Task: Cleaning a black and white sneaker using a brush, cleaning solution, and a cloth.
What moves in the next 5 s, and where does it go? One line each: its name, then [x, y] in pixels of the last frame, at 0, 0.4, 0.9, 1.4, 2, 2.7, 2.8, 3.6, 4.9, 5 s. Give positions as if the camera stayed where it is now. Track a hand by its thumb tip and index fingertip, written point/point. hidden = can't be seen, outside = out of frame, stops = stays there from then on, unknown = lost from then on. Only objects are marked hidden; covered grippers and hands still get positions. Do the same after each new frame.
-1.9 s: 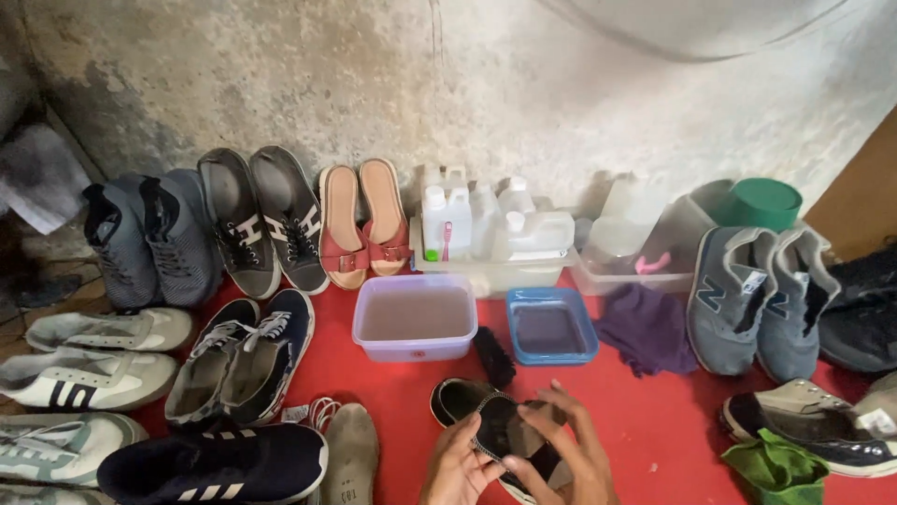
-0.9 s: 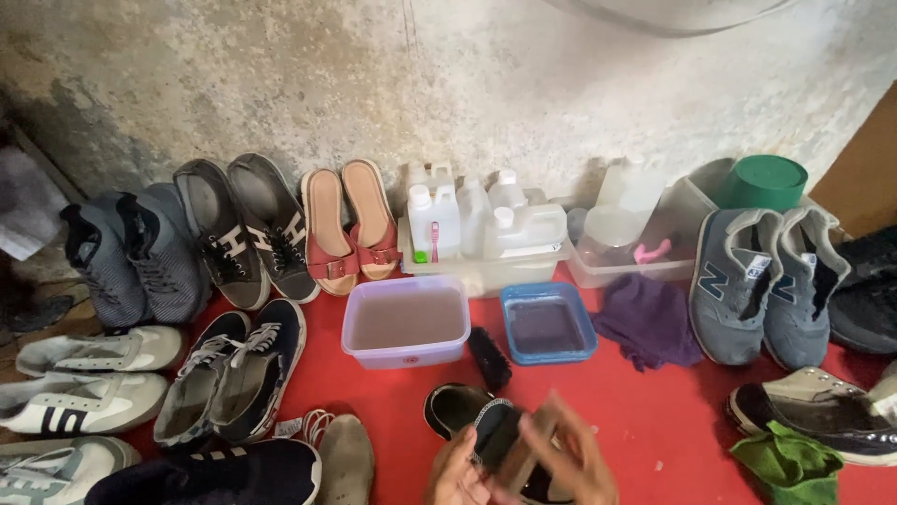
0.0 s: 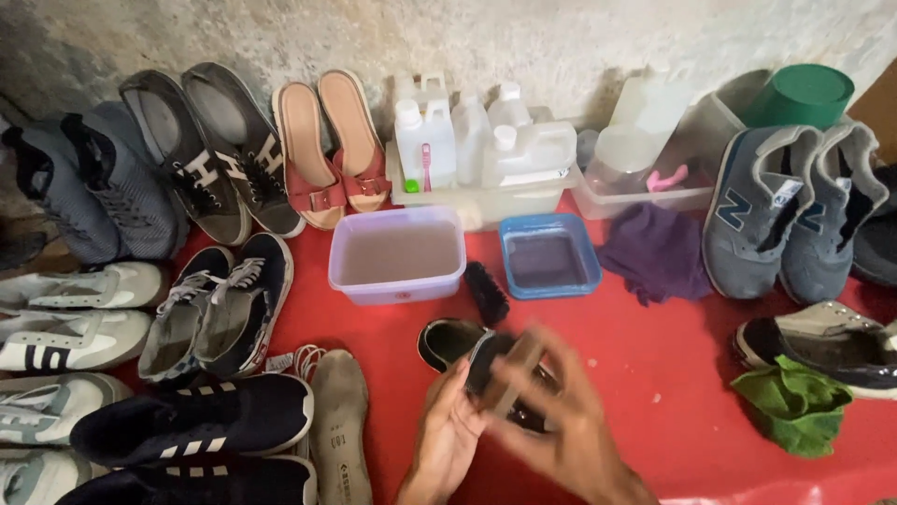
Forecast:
wooden shoe brush: [510, 373] [514, 370] [510, 371] [509, 379] [528, 349] [499, 396] [527, 356] [524, 364] [514, 394] [530, 366]
left hand: [464, 371]/[478, 348] [456, 366]/[486, 346] [450, 364]/[489, 337] [452, 361]/[494, 340] [451, 357]/[500, 339] [445, 363]/[484, 350] [448, 361]/[497, 345] [447, 360]/[496, 345] [476, 366]/[495, 345] [480, 368]/[493, 341]
right hand: [487, 422]/[499, 366] [497, 418]/[504, 361] [493, 416]/[503, 361] [490, 430]/[497, 375] [504, 386]/[523, 332] [487, 456]/[480, 398] [505, 393]/[521, 341] [501, 405]/[513, 349] [500, 450]/[496, 392] [510, 413]/[521, 358]

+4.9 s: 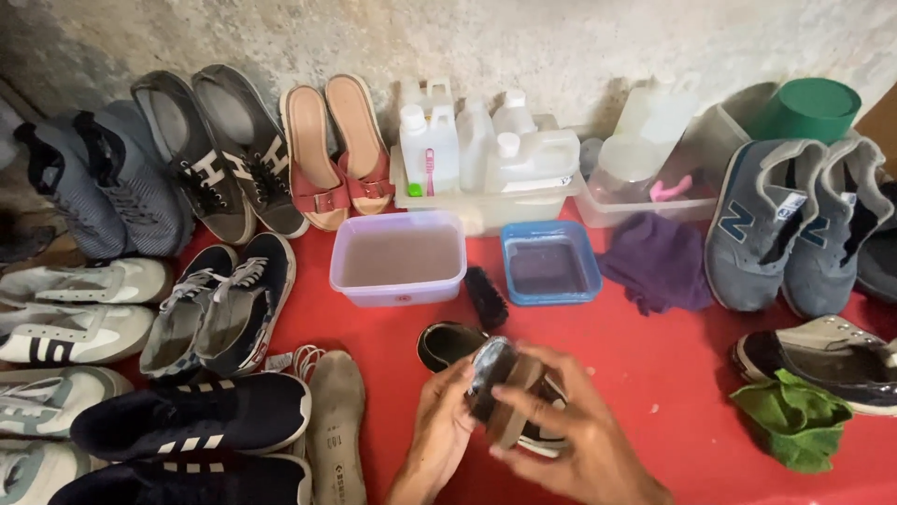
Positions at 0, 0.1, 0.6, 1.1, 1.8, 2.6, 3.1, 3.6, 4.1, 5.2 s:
wooden shoe brush: [510, 398] [527, 371] [527, 379] [517, 393] [527, 367] [533, 355] [523, 368] [505, 387] [508, 386] [529, 380]
right hand: [494, 454]/[493, 397] [506, 417]/[519, 363] [507, 417]/[518, 366] [501, 448]/[506, 387] [501, 408]/[522, 352] [507, 389]/[526, 338] [502, 408]/[513, 353] [486, 433]/[493, 378] [486, 438]/[492, 379] [528, 375]/[548, 345]

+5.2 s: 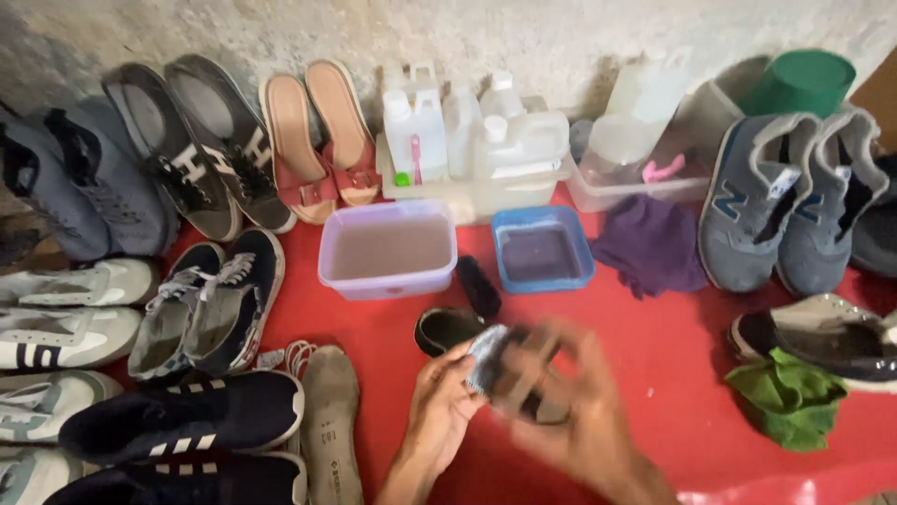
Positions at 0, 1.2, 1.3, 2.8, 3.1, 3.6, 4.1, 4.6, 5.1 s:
wooden shoe brush: [521, 369] [505, 392] [514, 377] [533, 351] [529, 352] [532, 346] [515, 372] [515, 378] [531, 359]
left hand: [473, 359]/[483, 345] [468, 351]/[484, 331] [466, 349]/[481, 331] [452, 366]/[491, 344] [447, 363]/[492, 345] [447, 365]/[493, 344] [446, 367]/[490, 342] [453, 365]/[494, 341] [476, 365]/[486, 346]
right hand: [520, 363]/[540, 333] [487, 434]/[501, 376] [491, 423]/[508, 367] [502, 387]/[527, 339] [498, 387]/[523, 340] [503, 378]/[528, 330] [489, 410]/[508, 362] [493, 423]/[504, 368] [515, 398]/[521, 344]

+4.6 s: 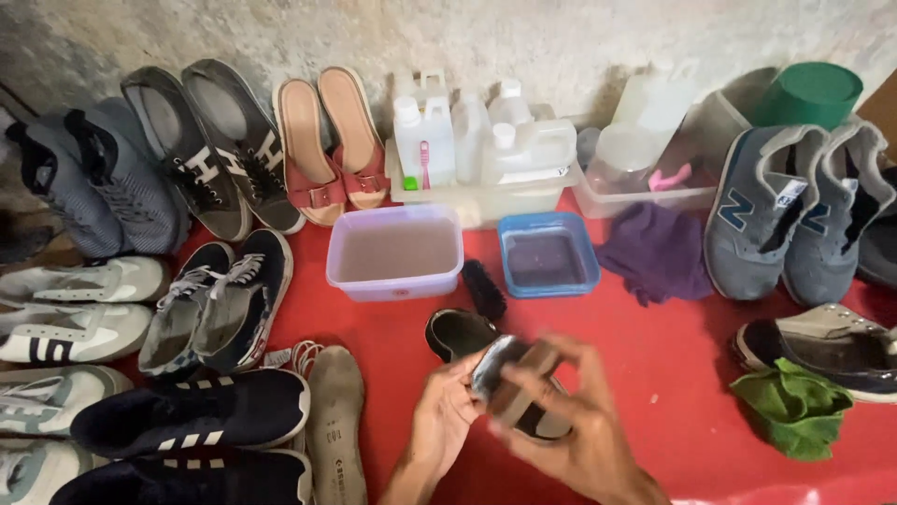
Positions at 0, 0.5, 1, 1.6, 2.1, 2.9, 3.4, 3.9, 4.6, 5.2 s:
wooden shoe brush: [519, 382] [535, 363] [557, 350] [531, 363] [537, 361] [517, 391] [522, 376] [534, 349] [520, 374] [525, 363]
left hand: [458, 368]/[498, 345] [480, 368]/[490, 351] [475, 356]/[487, 344] [475, 355]/[493, 340] [472, 359]/[485, 347] [468, 358]/[481, 345] [473, 358]/[488, 344] [478, 362]/[497, 342] [452, 364]/[499, 344] [450, 365]/[495, 346]
right hand: [496, 426]/[508, 371] [518, 402]/[525, 348] [531, 388]/[547, 339] [502, 394]/[521, 348] [517, 399]/[530, 351] [495, 440]/[506, 388] [485, 417]/[511, 371] [504, 379]/[529, 333] [490, 408]/[507, 362] [495, 403]/[514, 356]

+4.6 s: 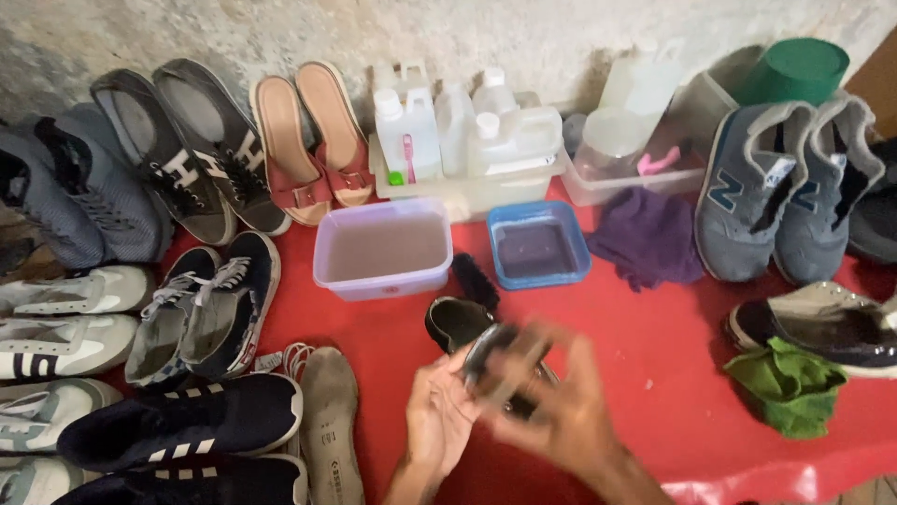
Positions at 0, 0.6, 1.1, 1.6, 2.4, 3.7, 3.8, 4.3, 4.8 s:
wooden shoe brush: [513, 365] [518, 354] [505, 384] [539, 350] [535, 342] [514, 379] [530, 362] [517, 387] [545, 363]
left hand: [445, 358]/[492, 334] [443, 359]/[488, 337] [448, 359]/[493, 339] [465, 361]/[492, 338] [470, 359]/[485, 341] [454, 361]/[501, 343] [454, 363]/[497, 340] [478, 363]/[499, 344] [474, 350]/[490, 341]
right hand: [485, 401]/[500, 354] [490, 395]/[506, 347] [487, 417]/[501, 364] [510, 385]/[526, 334] [503, 386]/[522, 340] [511, 388]/[537, 346] [506, 408]/[520, 349] [511, 405]/[523, 354] [526, 399]/[533, 347]

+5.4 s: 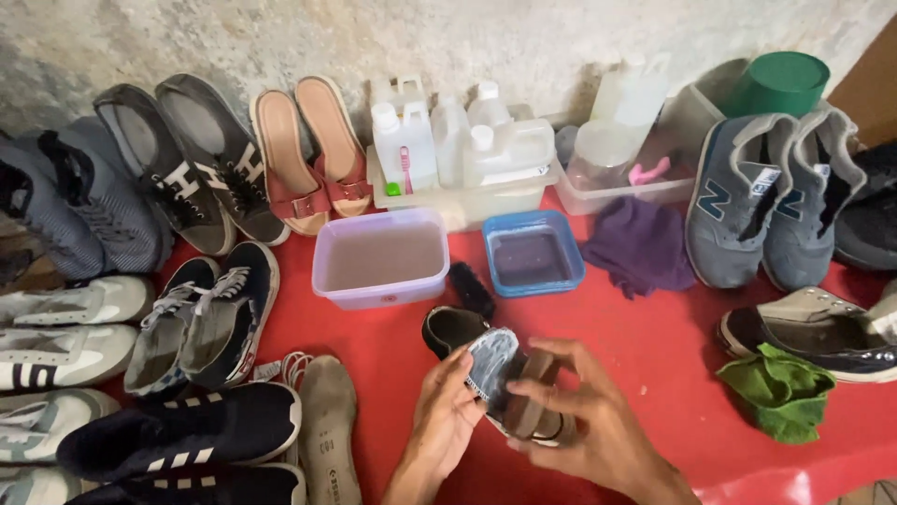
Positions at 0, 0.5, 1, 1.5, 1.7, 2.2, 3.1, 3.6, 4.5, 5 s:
wooden shoe brush: [524, 393] [537, 368] [527, 371] [517, 381] [533, 342] [507, 392] [505, 371] [537, 342] [509, 384] [524, 366]
left hand: [468, 357]/[478, 347] [465, 360]/[485, 348] [462, 362]/[476, 347] [465, 363]/[480, 346] [465, 366]/[479, 350] [459, 362]/[485, 341] [456, 365]/[490, 348] [452, 366]/[497, 346] [451, 367]/[499, 349] [458, 369]/[502, 353]
right hand: [521, 435]/[519, 376] [513, 413]/[525, 358] [500, 416]/[513, 362] [499, 417]/[507, 364] [499, 381]/[519, 333] [486, 429]/[496, 376] [490, 409]/[502, 359] [506, 389]/[522, 342] [514, 369]/[538, 342] [510, 374]/[519, 362]

